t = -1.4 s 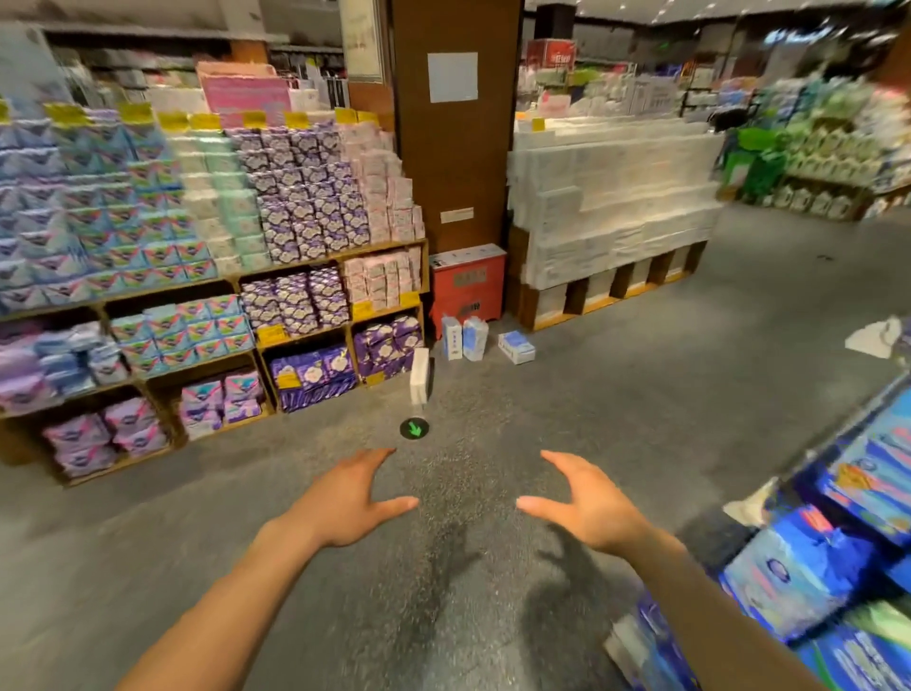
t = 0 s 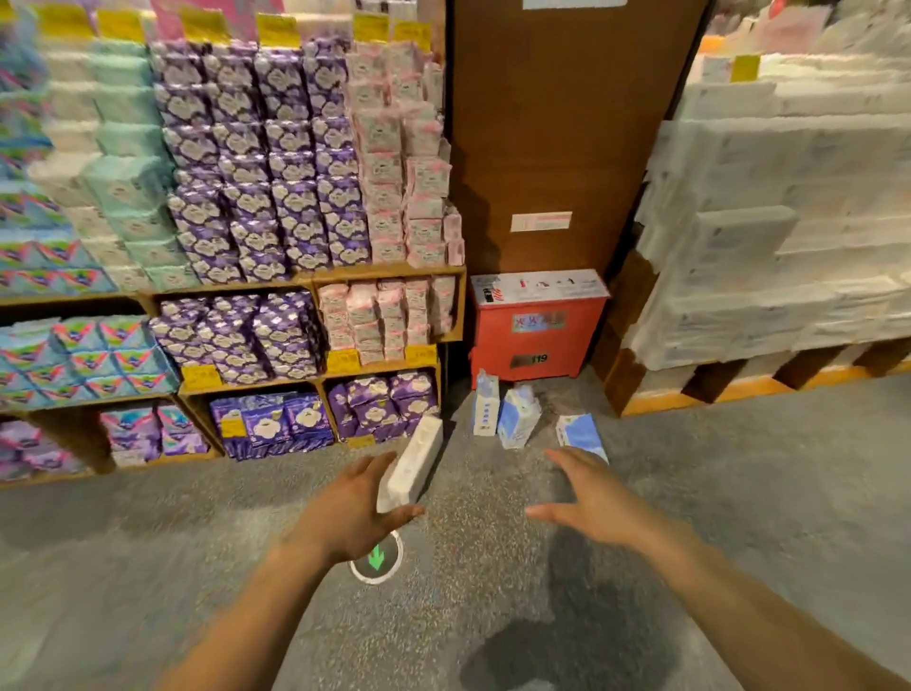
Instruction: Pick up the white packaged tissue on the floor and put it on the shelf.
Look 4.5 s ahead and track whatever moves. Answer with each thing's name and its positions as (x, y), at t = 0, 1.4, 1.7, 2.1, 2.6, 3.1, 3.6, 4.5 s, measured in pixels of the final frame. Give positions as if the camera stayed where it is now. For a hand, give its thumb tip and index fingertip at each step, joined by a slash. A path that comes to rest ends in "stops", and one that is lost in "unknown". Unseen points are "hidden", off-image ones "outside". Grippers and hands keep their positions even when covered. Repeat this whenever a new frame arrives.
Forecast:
white toilet paper pack: (414, 460) (414, 460) (414, 460) (417, 455) (352, 429) (209, 364) outside hidden
left hand: (424, 503)/(394, 448) (423, 436)/(391, 431) (421, 473)/(386, 465) (411, 480)/(388, 472) (354, 466)/(315, 460) (183, 422)/(83, 422) outside unknown
right hand: (525, 509)/(545, 444) (444, 409)/(435, 387) (438, 439)/(426, 415) (433, 441)/(420, 420) (373, 398)/(356, 379) (275, 296)/(213, 274) outside unknown

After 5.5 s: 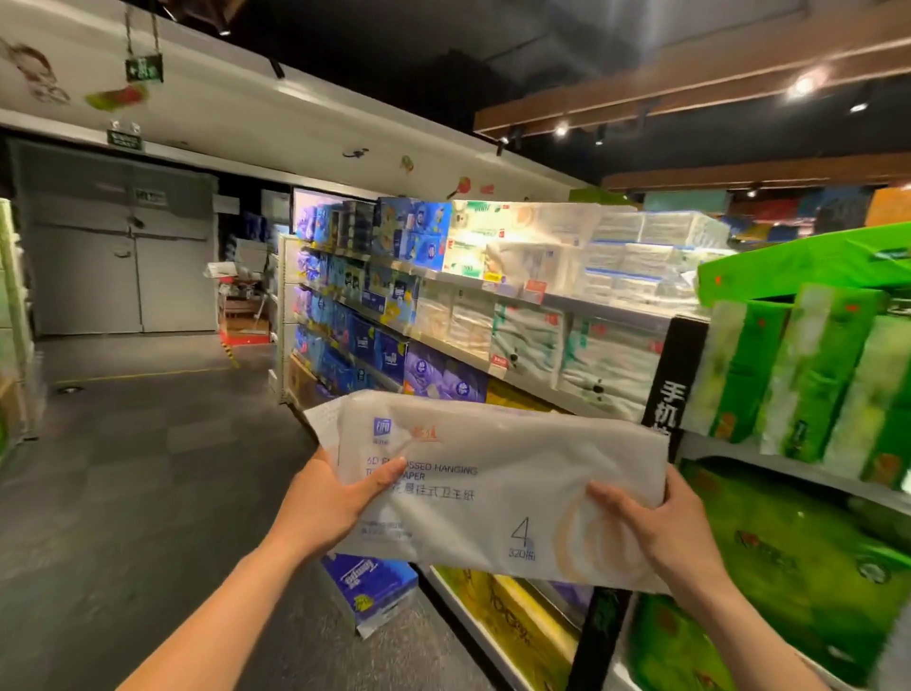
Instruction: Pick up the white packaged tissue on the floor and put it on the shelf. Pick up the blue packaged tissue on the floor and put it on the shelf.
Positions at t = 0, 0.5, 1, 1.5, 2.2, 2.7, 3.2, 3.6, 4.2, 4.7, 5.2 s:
white toilet paper pack: (495, 489) (452, 362) (472, 305) (490, 228) (530, 221) (526, 219) (526, 219) (526, 219) hidden hidden hidden
left hand: (401, 463)/(383, 457) (410, 343)/(409, 349) (438, 288)/(436, 297) (461, 223)/(461, 222) (505, 216)/(504, 219) (493, 231)/(488, 218) (474, 279)/(483, 266) (476, 325)/(502, 317) (443, 504)/(515, 521) outside unknown
right hand: (587, 486)/(615, 457) (494, 364)/(524, 364) (506, 317)/(526, 309) (510, 227)/(532, 221) (557, 218)/(561, 221) (547, 228)/(573, 217) (494, 281)/(516, 269) (486, 334)/(516, 332) (415, 548)/(448, 602) unknown

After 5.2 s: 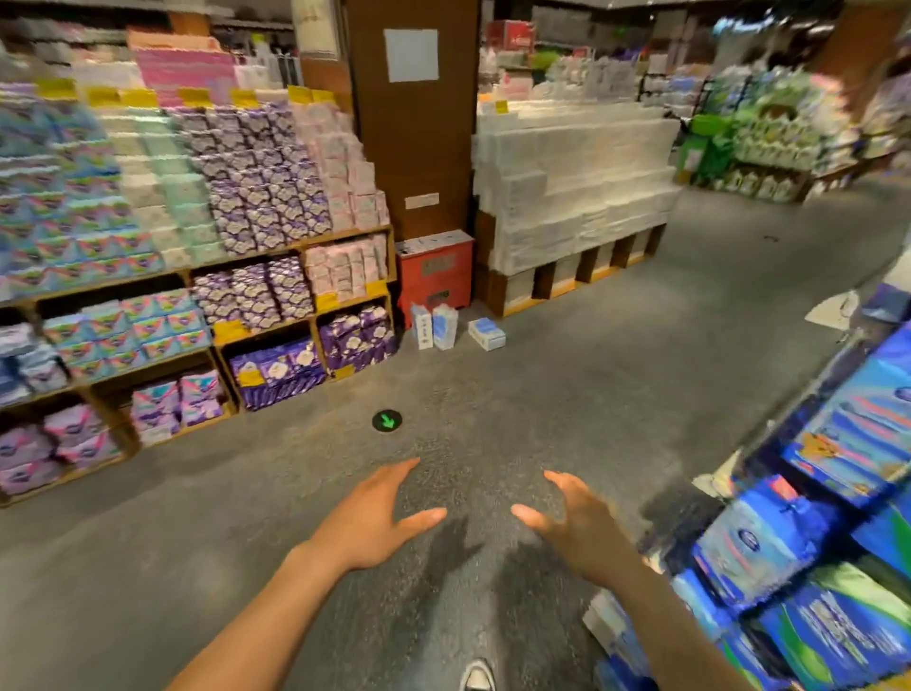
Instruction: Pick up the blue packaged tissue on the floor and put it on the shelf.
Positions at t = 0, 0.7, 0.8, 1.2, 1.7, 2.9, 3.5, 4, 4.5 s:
blue koala tissue pack: (444, 326) (444, 326) (444, 326) (444, 326) (444, 326) (445, 324) (448, 257) (437, 183) (396, 165)
left hand: (444, 510)/(417, 454) (445, 282)/(433, 278) (443, 262)/(433, 260) (451, 212)/(444, 218) (449, 206)/(442, 209) (440, 315)/(447, 306) (440, 246)/(443, 239) (435, 178)/(425, 168) (395, 156)/(378, 148)
right hand: (509, 505)/(543, 470) (477, 291)/(498, 288) (472, 271)/(492, 271) (473, 228)/(491, 232) (467, 212)/(479, 214) (441, 318)/(453, 313) (449, 247)/(456, 244) (441, 173)/(437, 162) (399, 152)/(398, 159)

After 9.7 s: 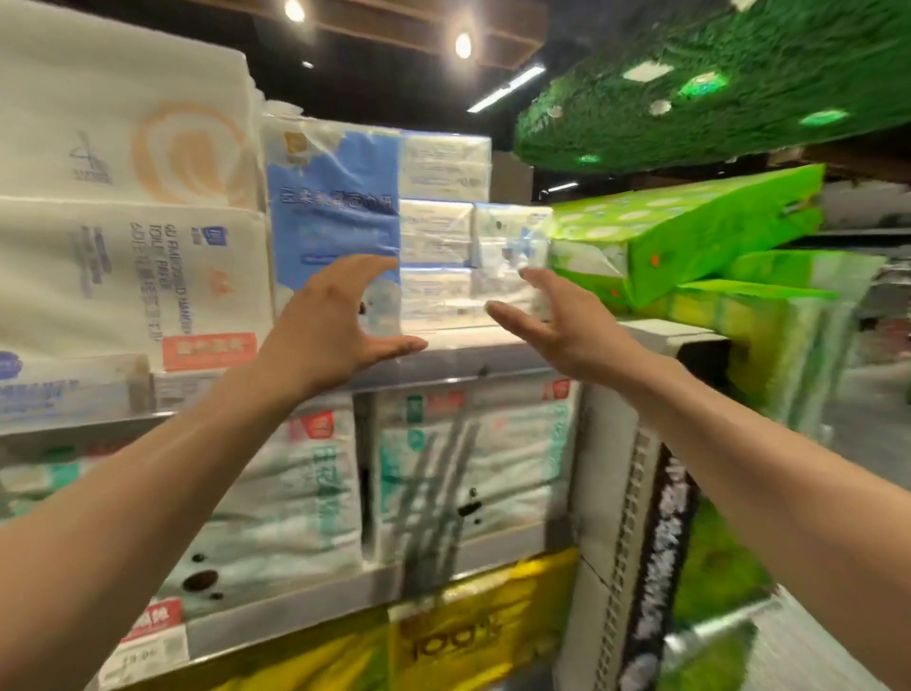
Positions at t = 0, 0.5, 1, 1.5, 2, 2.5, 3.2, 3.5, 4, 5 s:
left hand: (432, 347)/(396, 271) outside unknown
right hand: (488, 308)/(518, 270) outside unknown

